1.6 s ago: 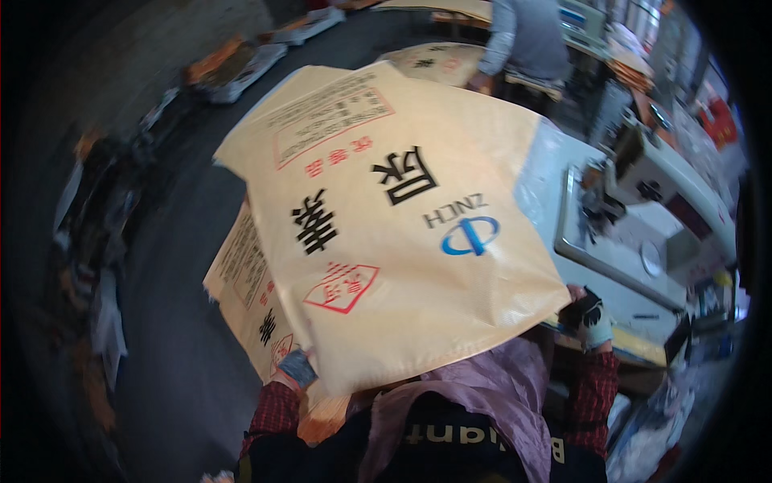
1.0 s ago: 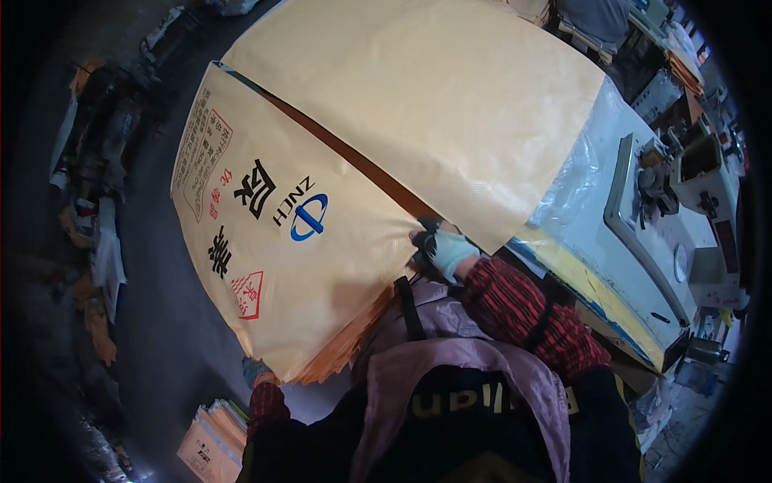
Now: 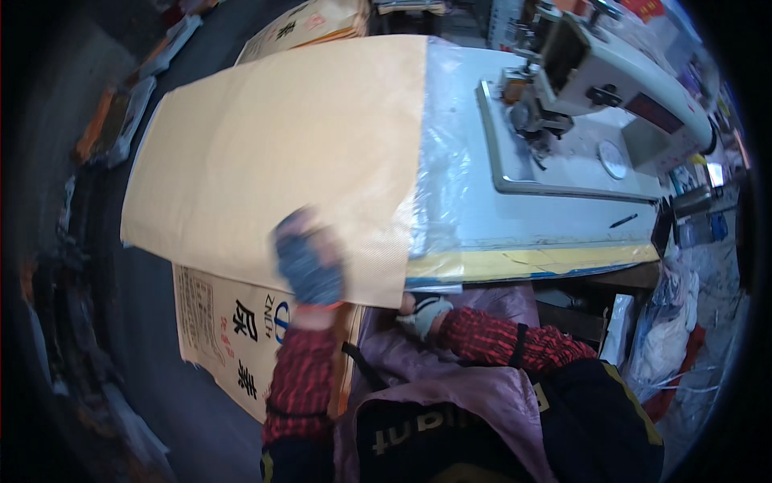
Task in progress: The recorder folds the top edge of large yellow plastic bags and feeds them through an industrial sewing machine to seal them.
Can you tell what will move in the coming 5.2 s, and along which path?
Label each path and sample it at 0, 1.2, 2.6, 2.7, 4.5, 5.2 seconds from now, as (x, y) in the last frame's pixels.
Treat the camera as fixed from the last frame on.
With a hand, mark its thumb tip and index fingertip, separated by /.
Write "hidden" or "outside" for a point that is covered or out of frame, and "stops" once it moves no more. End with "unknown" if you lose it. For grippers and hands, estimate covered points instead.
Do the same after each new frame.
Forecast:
yellow woven bag with clear liner: (283, 169) (283, 176) (249, 209) (267, 234) (285, 230) (346, 174)
left hand: (331, 233)/(309, 216) (291, 309)/(287, 303) (340, 282)/(322, 262) (259, 283)/(241, 276) (117, 184)/(116, 174) (476, 131)/(468, 133)
right hand: (394, 308)/(391, 300) (398, 239)/(392, 223) (406, 161)/(401, 144) (465, 231)/(454, 221) (473, 303)/(466, 293) (518, 332)/(514, 314)

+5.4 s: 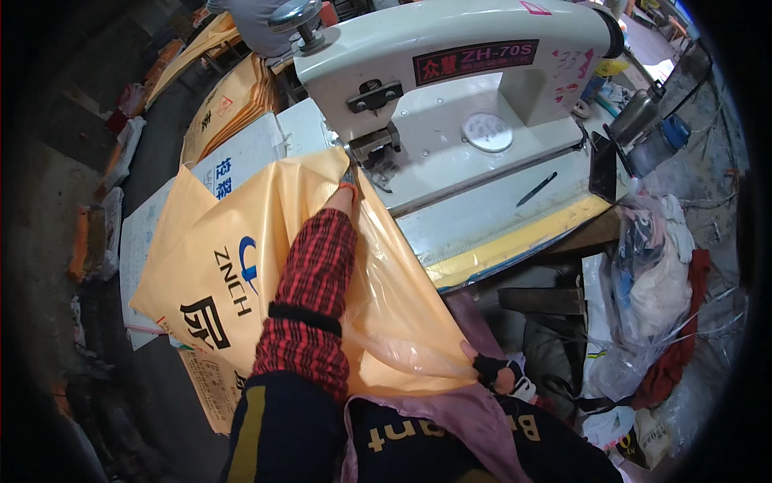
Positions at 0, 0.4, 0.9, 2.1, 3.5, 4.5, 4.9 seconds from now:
yellow woven bag with clear liner: (259, 260) (268, 220) (267, 228) (243, 261) (267, 224) (244, 211) (249, 215)
left hand: (364, 176)/(357, 181) (300, 243)/(291, 247) (294, 269)/(293, 268) (300, 341)/(293, 313) (419, 372)/(414, 369) (387, 314)/(379, 286) (382, 402)/(382, 387)
right hand: (452, 363)/(445, 343) (396, 284)/(383, 252) (369, 244)/(371, 235) (377, 266)/(381, 220) (374, 223)/(385, 194) (397, 299)/(391, 269) (378, 240)/(379, 198)

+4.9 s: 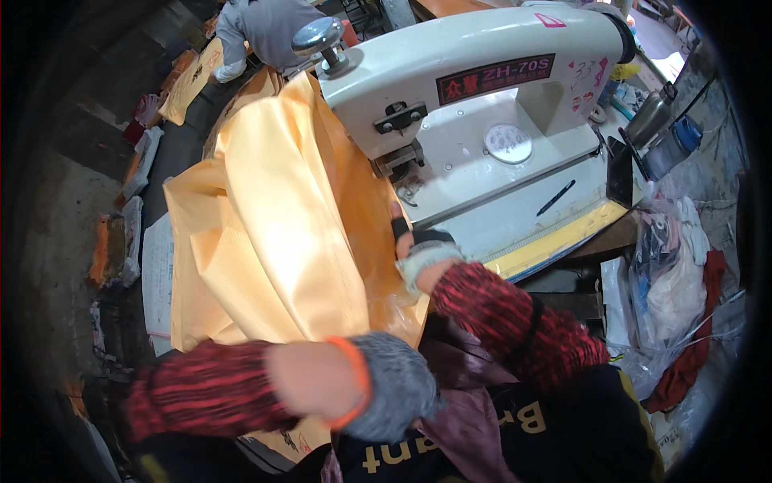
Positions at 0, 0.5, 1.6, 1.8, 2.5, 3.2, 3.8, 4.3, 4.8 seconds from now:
yellow woven bag with clear liner: (283, 223) (288, 236) (296, 253) (301, 244) (292, 238) (284, 195) (261, 248) (244, 277) (236, 282)
left hand: (409, 402)/(410, 388) (352, 268)/(345, 257) (411, 280)/(402, 276) (425, 287)/(415, 279) (427, 359)/(428, 352) (252, 194)/(244, 154) (173, 340)/(171, 329) (189, 362)/(201, 350) (213, 274)/(225, 277)
right hand: (407, 246)/(408, 206) (423, 311)/(419, 287) (434, 353)/(425, 335) (450, 313)/(436, 293) (418, 288)/(435, 285) (420, 247)/(427, 250) (419, 239)/(428, 220) (388, 326)/(402, 312) (382, 327)/(392, 323)

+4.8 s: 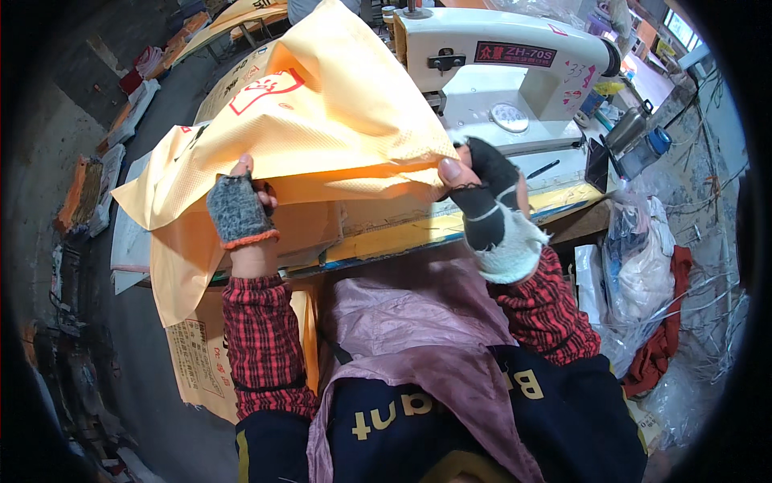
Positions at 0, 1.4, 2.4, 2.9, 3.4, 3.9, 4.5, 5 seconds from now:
yellow woven bag with clear liner: (289, 139) (280, 87) (305, 74) (317, 79) (288, 97) (285, 117) (277, 123) (273, 114)
left hand: (243, 153)/(250, 163) (329, 142)/(350, 117) (377, 141)/(390, 126) (383, 151)/(375, 132) (315, 105)/(331, 110) (299, 116)/(303, 140) (303, 123)/(310, 144) (285, 109)/(291, 119)
right hand: (448, 163)/(444, 178) (406, 106)/(402, 106) (394, 106)/(399, 114) (422, 93)/(423, 102) (389, 169)/(383, 152) (414, 152)/(422, 146) (411, 165)/(418, 156) (398, 154)/(398, 141)

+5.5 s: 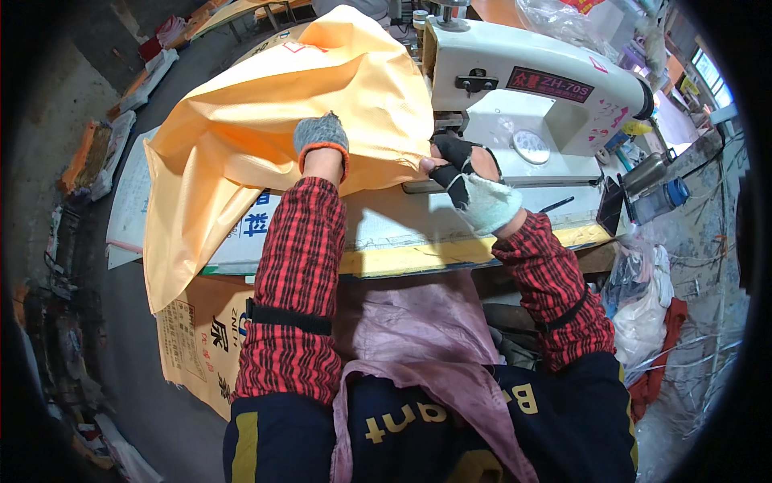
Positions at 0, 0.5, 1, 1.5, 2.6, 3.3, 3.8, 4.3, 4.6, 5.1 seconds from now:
yellow woven bag with clear liner: (277, 127) (295, 120) (302, 119) (313, 114) (315, 155) (310, 212) (312, 209) (318, 217) (317, 212) (308, 207)
left hand: (326, 125)/(325, 129) (367, 144)/(339, 138) (389, 189)/(382, 155) (399, 197)/(397, 188) (211, 273)/(212, 260) (365, 294)/(374, 261) (389, 379)/(376, 365) (387, 385)/(381, 371) (407, 238)/(406, 243) (391, 246)/(386, 237)
right hand: (426, 162)/(433, 161) (439, 150)/(432, 165) (431, 166)/(420, 157) (452, 125)/(447, 118) (403, 296)/(389, 283) (425, 363)/(411, 353) (409, 265)/(407, 256) (414, 268)/(416, 263) (420, 302)/(426, 290) (407, 251)/(420, 247)

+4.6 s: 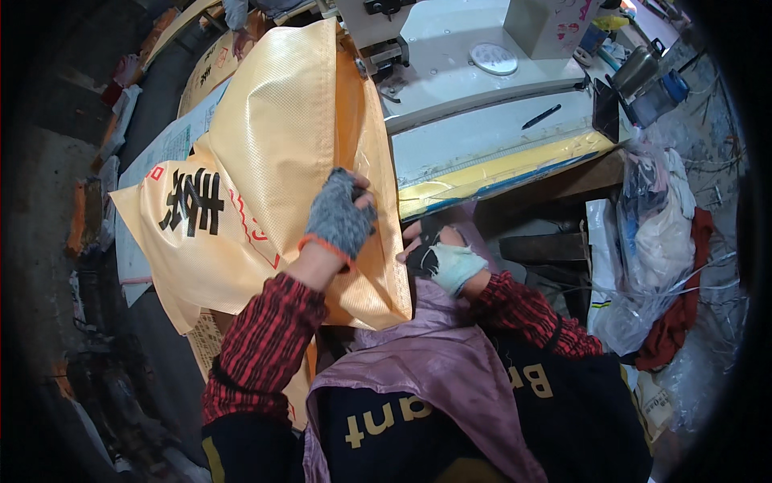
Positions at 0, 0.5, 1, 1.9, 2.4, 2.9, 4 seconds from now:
yellow woven bag with clear liner: (271, 187) (271, 185) (272, 189) (272, 189) (273, 182) (275, 181) (279, 162)
left hand: (369, 188)/(371, 193) (366, 200)/(360, 193) (386, 197)/(363, 175) (390, 197)/(373, 171) (398, 187)/(377, 142) (387, 182)/(367, 132) (326, 113)/(324, 113)
right hand: (407, 253)/(412, 239) (382, 201)/(398, 194) (396, 205)/(412, 203) (397, 191)/(417, 191) (411, 224)/(431, 219) (398, 267)/(411, 274) (403, 286)/(421, 297)

